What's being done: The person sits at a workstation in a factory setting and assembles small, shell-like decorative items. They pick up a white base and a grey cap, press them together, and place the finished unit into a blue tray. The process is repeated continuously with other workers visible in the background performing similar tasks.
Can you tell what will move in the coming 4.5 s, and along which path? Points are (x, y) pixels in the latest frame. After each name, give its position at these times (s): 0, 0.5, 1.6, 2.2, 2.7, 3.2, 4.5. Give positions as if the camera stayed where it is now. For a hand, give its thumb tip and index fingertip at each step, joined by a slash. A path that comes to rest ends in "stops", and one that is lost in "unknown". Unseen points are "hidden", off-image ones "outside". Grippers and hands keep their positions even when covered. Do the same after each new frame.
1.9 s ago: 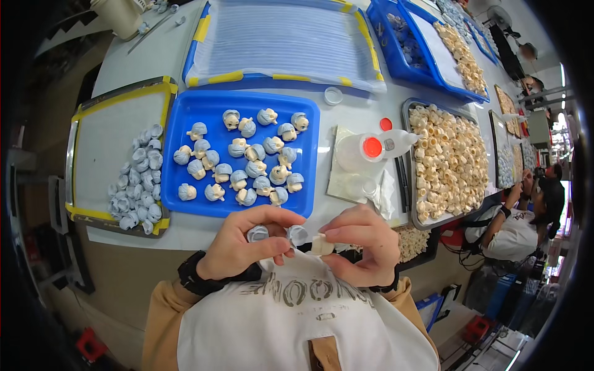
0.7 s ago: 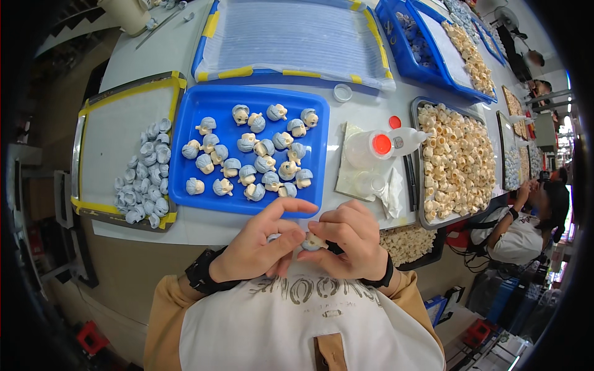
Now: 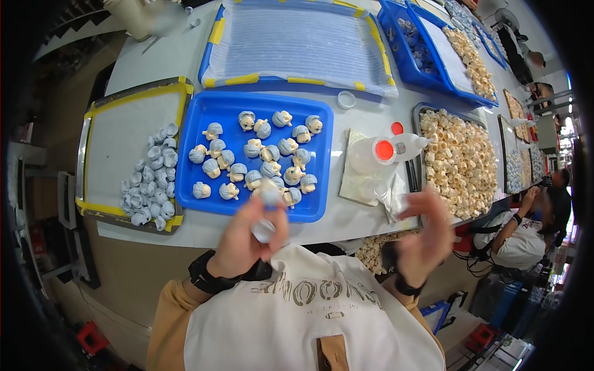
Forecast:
grey-blue shell cap: (270, 197) (211, 122) stops
cream doll-head base: (266, 188) (205, 128) stops
grey-blue shell cap: (264, 230) (300, 240) (305, 243) (310, 244) (311, 241) (315, 244) (314, 238)
cream doll-head base: hidden (431, 204) (316, 237) (329, 240) (384, 189) (383, 192) (321, 242)
left hand: (251, 193)/(287, 206) (305, 256)/(324, 233) (309, 254)/(327, 241) (309, 254)/(318, 232) (304, 255)/(319, 228) (305, 258)/(321, 230) (307, 248)/(318, 218)
right hand: (397, 234)/(423, 191) (426, 211)/(433, 201) (325, 260)/(316, 235) (334, 251)/(339, 235) (390, 198)/(390, 181) (389, 201)/(390, 188) (325, 256)/(325, 234)

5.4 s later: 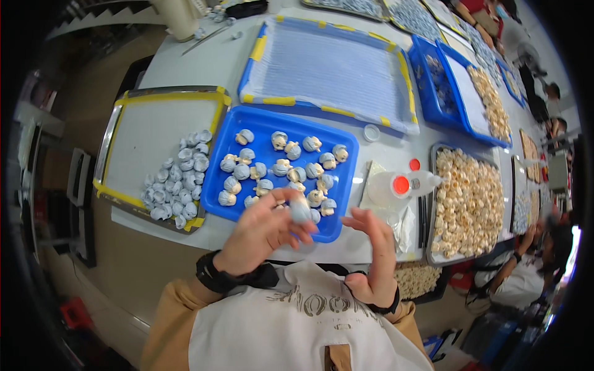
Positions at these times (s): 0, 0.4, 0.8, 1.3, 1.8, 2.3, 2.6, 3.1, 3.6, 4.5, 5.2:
grey-blue shell cap: (300, 212) (262, 130) stops
cream doll-head base: (297, 201) (255, 134) stops
bunch of grey-blue shell caps: hidden hidden hidden (163, 202) (160, 194) (152, 193) (139, 199) (248, 273) (280, 283) (280, 293) (268, 289)
left hand: (279, 204)/(299, 195) (253, 275)/(268, 218) (177, 215)/(148, 177) (173, 200)/(161, 185) (169, 193)/(160, 187) (159, 188)/(153, 180) (143, 189)/(137, 178) (257, 260)/(281, 263) (306, 265)/(320, 279) (305, 272)/(311, 287) (299, 270)/(312, 275)
right hand: (340, 278)/(362, 214) (350, 263)/(369, 212) (372, 261)/(378, 224) (359, 250)/(363, 228) (344, 250)/(340, 234) (342, 253)/(336, 242) (340, 253)/(333, 243) (308, 298)/(307, 265) (308, 274)/(303, 260) (312, 281)/(312, 273) (297, 300)/(284, 296)

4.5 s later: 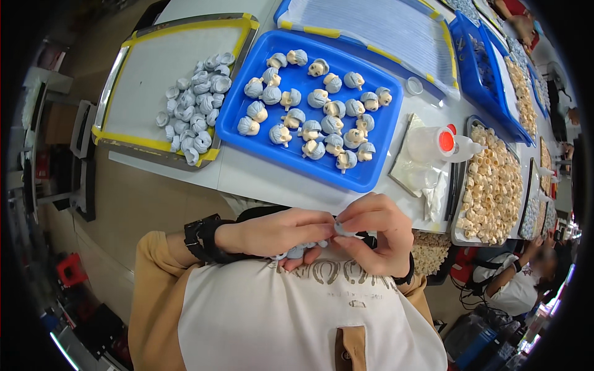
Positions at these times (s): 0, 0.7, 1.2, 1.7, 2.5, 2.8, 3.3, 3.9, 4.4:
bunch of grey-blue shell caps: (297, 250) (281, 245) (274, 244) (288, 204) (324, 180) (327, 182) (326, 203) (315, 220) (310, 168)
left hand: (331, 227)/(333, 246) (321, 225)/(333, 233) (314, 230)/(331, 231) (303, 170)/(328, 193) (322, 148)/(349, 161) (326, 146)/(353, 161) (334, 165)/(358, 176) (323, 190)/(339, 196) (315, 104)/(362, 130)
right hand: (340, 238)/(347, 226) (318, 260)/(305, 253) (294, 262)/(273, 251) (307, 252)/(297, 230) (317, 206)/(332, 188) (342, 218)/(358, 187) (357, 196)/(365, 171) (339, 221)/(344, 182) (314, 229)/(321, 190)

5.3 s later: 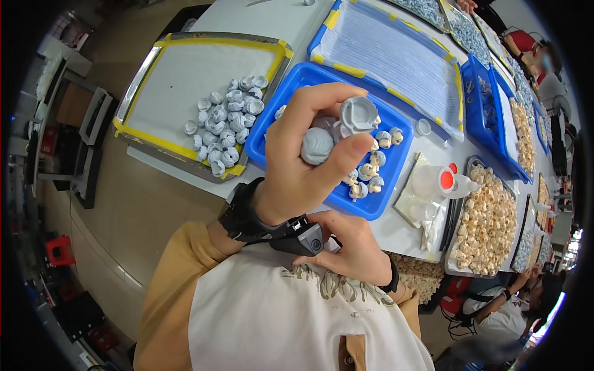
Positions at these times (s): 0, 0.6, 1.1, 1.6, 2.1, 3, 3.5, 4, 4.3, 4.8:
bunch of grey-blue shell caps: (325, 139) (229, 205) (255, 225) (323, 230) (329, 235) (332, 220) (332, 222) (325, 233) (328, 230) (324, 220)
grey-blue shell cap: (270, 136) (270, 136) (314, 194) (355, 250) (359, 231) (370, 218) (370, 228) (367, 241) (370, 228) (371, 209)
left hand: (366, 138)/(349, 94) (220, 173)/(260, 178) (270, 217)/(294, 215) (341, 253)/(359, 230) (355, 243)/(363, 226) (357, 198)/(365, 208) (353, 238)/(363, 223) (337, 248)/(350, 230) (343, 231)/(348, 228) (333, 187)/(352, 196)
right hand: (298, 262)/(307, 221) (287, 206)/(292, 188) (269, 144)/(269, 139) (351, 264)/(370, 237) (346, 252)/(365, 228) (348, 236)/(375, 205) (344, 252)/(376, 216) (334, 263)/(363, 225) (338, 242)/(365, 214) (339, 224)/(372, 198)

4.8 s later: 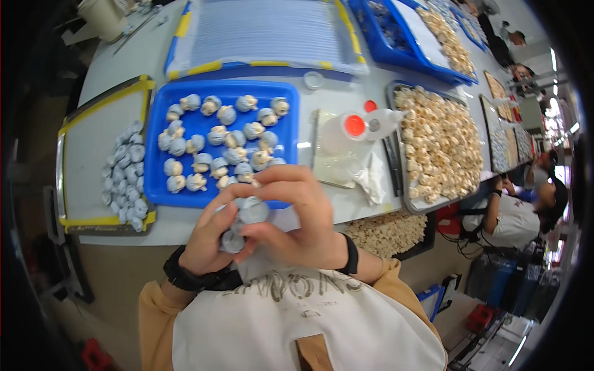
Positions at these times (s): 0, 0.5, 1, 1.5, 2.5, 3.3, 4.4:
bunch of grey-blue shell caps: (234, 232) (230, 242) (231, 244) (232, 242) (234, 237) (249, 238) (240, 239)
grey-blue shell cap: (252, 211) (242, 229) (249, 232) (239, 220) (255, 226) (273, 227) (293, 224)
cream doll-head base: hidden hidden hidden (414, 194) (356, 171) (293, 222) (302, 224)
left hand: (223, 197)/(256, 193) (231, 196)/(260, 192) (227, 232)/(261, 220) (219, 220)/(254, 215) (237, 234)/(265, 220) (260, 227)/(281, 223) (239, 218)/(266, 229)
right hand: (244, 232)/(259, 194) (242, 245)/(250, 216) (246, 252)/(257, 209) (420, 201)/(425, 189) (363, 179)/(363, 166) (303, 234)/(304, 209) (275, 237)/(286, 204)

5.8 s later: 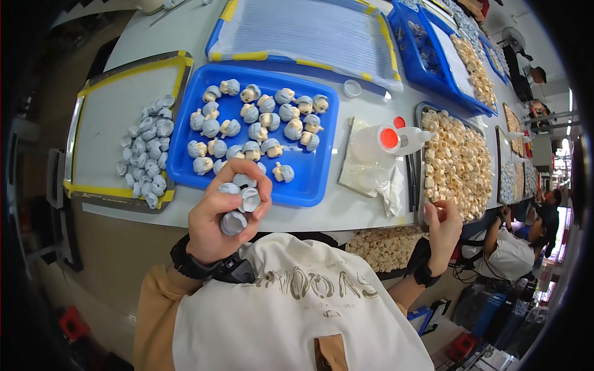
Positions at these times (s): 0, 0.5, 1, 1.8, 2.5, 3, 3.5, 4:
bunch of grey-blue shell caps: (237, 202) (252, 213) (266, 216) (267, 213) (263, 210) (267, 213) (266, 214) (249, 205)
grey-blue shell cap: (249, 199) (273, 204) (297, 220) (298, 220) (294, 214) (300, 219) (295, 220) (315, 216)
cream doll-head base: hidden (435, 207) (341, 223) (384, 177) (401, 185) (312, 222) (304, 222) (324, 216)
left hand: (234, 197)/(254, 171) (260, 193)/(276, 190) (288, 227)/(297, 206) (292, 233)/(301, 207) (289, 226)/(295, 199) (297, 237)/(297, 205) (294, 233)/(292, 211) (264, 190)/(275, 189)
right hand: (431, 206)/(438, 206) (435, 213)/(443, 205) (347, 231)/(347, 199) (386, 184)/(391, 169) (391, 198)/(406, 182) (318, 236)/(323, 210) (294, 237)/(300, 199) (307, 225)/(318, 195)

